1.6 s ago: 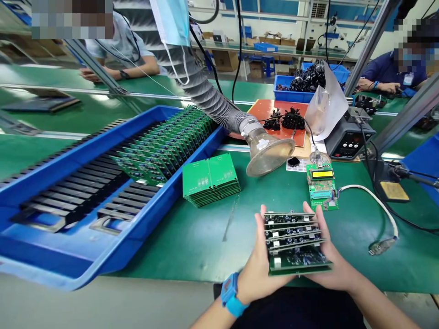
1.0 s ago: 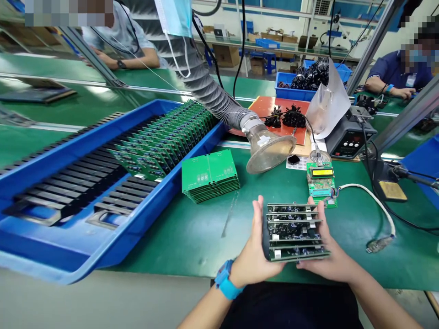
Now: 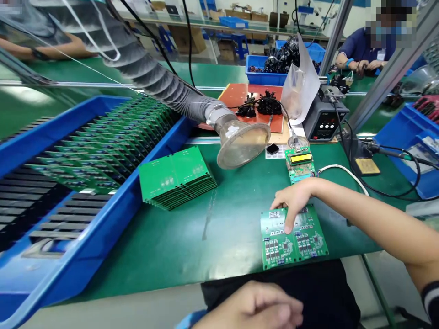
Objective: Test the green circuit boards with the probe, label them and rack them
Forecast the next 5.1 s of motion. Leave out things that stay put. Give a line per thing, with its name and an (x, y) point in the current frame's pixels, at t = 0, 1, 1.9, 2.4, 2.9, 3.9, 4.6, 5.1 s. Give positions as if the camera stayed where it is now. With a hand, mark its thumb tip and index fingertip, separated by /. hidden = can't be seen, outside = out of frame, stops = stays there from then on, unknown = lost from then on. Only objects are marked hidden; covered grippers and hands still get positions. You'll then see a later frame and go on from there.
test probe with white cable: (357, 216) (357, 216) (353, 191) (344, 189) (338, 193) (340, 194) stops
green circuit board panel: (294, 237) (319, 227) stops
left hand: (292, 299)/(299, 309) (295, 234)/(284, 208) (319, 210)/(321, 190) (326, 260)/(336, 246) (328, 251)/(333, 253) (308, 217)/(306, 191) (307, 217)/(305, 195) (307, 217)/(306, 195)
right hand: (289, 238)/(274, 225) (341, 218)/(330, 218) (346, 188)/(352, 187) (333, 192)/(336, 186) (330, 195)/(330, 187) (332, 197)/(331, 190) stops

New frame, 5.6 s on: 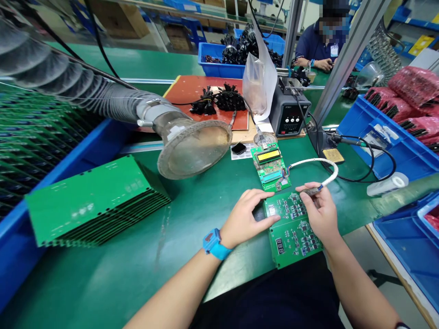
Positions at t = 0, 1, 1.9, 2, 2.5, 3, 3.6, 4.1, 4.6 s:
test probe with white cable: (311, 191) (326, 217) (325, 218) (325, 218) (325, 218) (326, 218) (326, 217) (333, 214) (329, 206)
green circuit board panel: (292, 228) (292, 228) (292, 228) (292, 228) (292, 228) (292, 228) (292, 228) (291, 227) (213, 219)
left hand: (279, 217)/(277, 196) (278, 214)/(275, 195) (279, 215)/(276, 196) (279, 215)/(276, 196) (278, 215)/(276, 196) (278, 215)/(276, 196) (277, 215)/(274, 194) (275, 213)/(270, 195) (202, 195)/(198, 185)
right hand: (304, 194)/(305, 188) (316, 222)/(317, 211) (315, 223)/(317, 214) (316, 222)/(317, 214) (315, 221)/(317, 215) (316, 220)/(317, 214) (315, 220)/(317, 215) (333, 210)/(334, 205) (328, 203)/(330, 199)

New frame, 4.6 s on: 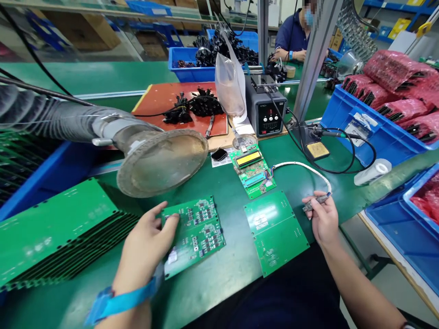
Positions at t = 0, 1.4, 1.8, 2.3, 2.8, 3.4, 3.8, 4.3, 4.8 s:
test probe with white cable: (315, 203) (311, 193) (296, 186) (290, 185) stops
left hand: (178, 211)/(174, 201) (276, 296)/(266, 224) (288, 265)/(296, 249) (288, 254)/(292, 253) (289, 256)/(292, 250) (281, 249)/(281, 209) (282, 250)/(280, 214) (269, 234)/(273, 206) (273, 237)/(270, 205)
right hand: (313, 200)/(316, 196) (304, 193)/(308, 185) (287, 189)/(290, 181) (283, 190)/(283, 183) (283, 189)/(284, 182) stops

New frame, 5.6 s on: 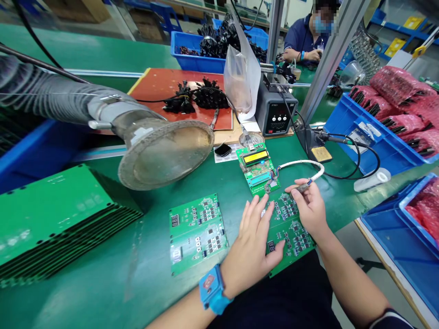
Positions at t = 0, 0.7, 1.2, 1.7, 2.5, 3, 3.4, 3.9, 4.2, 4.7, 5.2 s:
test probe with white cable: (302, 187) (302, 188) (302, 188) (314, 202) (315, 214) stops
left hand: (278, 238)/(278, 203) (277, 237)/(280, 204) (278, 238)/(280, 204) (279, 237)/(280, 204) (279, 236)/(281, 204) (275, 234)/(278, 204) (275, 235)/(277, 205) (270, 226)/(278, 205) (268, 219)/(261, 191) (269, 219)/(260, 199) (269, 221)/(260, 197)
right hand: (294, 191)/(295, 184) (294, 191)/(294, 185) (294, 191)/(295, 186) (306, 203)/(306, 195) (306, 219)/(306, 211) (302, 219)/(302, 213) (303, 220)/(302, 214) stops

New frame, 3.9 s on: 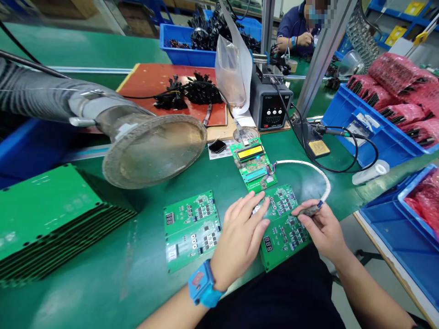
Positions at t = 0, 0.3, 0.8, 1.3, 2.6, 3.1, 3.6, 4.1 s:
test probe with white cable: (309, 210) (310, 210) (311, 211) (311, 210) (299, 183) stops
green circuit board panel: (279, 227) (279, 227) (279, 227) (279, 227) (195, 230) stops
left hand: (266, 222)/(274, 201) (264, 215)/(256, 187) (265, 215)/(255, 195) (265, 217)/(255, 193) (186, 211)/(160, 195) (177, 211)/(161, 202) (197, 209)/(186, 196) (283, 228)/(285, 206)
right hand: (301, 216)/(301, 209) (301, 216)/(302, 209) (301, 216)/(301, 209) (301, 216)/(302, 208) (292, 187)/(293, 176) (290, 191)/(289, 181) (290, 190)/(291, 185) (289, 188)/(290, 185)

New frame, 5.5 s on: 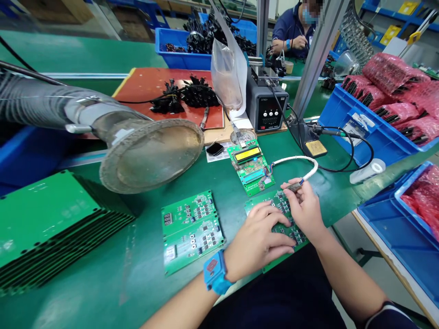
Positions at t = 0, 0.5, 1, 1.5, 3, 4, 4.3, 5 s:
test probe with white cable: (294, 186) (295, 187) (305, 186) (309, 209) (310, 212) (310, 211) (311, 211) (311, 201)
green circuit board panel: (276, 228) (276, 228) (276, 228) (276, 228) (276, 228) (276, 228) (276, 228) (240, 224)
left hand: (295, 251)/(296, 248) (295, 251)/(295, 246) (275, 224)/(279, 216) (268, 212)/(263, 192) (267, 212)/(265, 193) (266, 211)/(261, 190) (266, 211)/(260, 195) unknown
right hand: (287, 191)/(288, 186) (288, 191)/(288, 186) (296, 192)/(298, 184) (301, 216)/(299, 207) (303, 218)/(301, 213) (303, 216)/(301, 213) (303, 216)/(301, 213) (304, 202)/(307, 195)

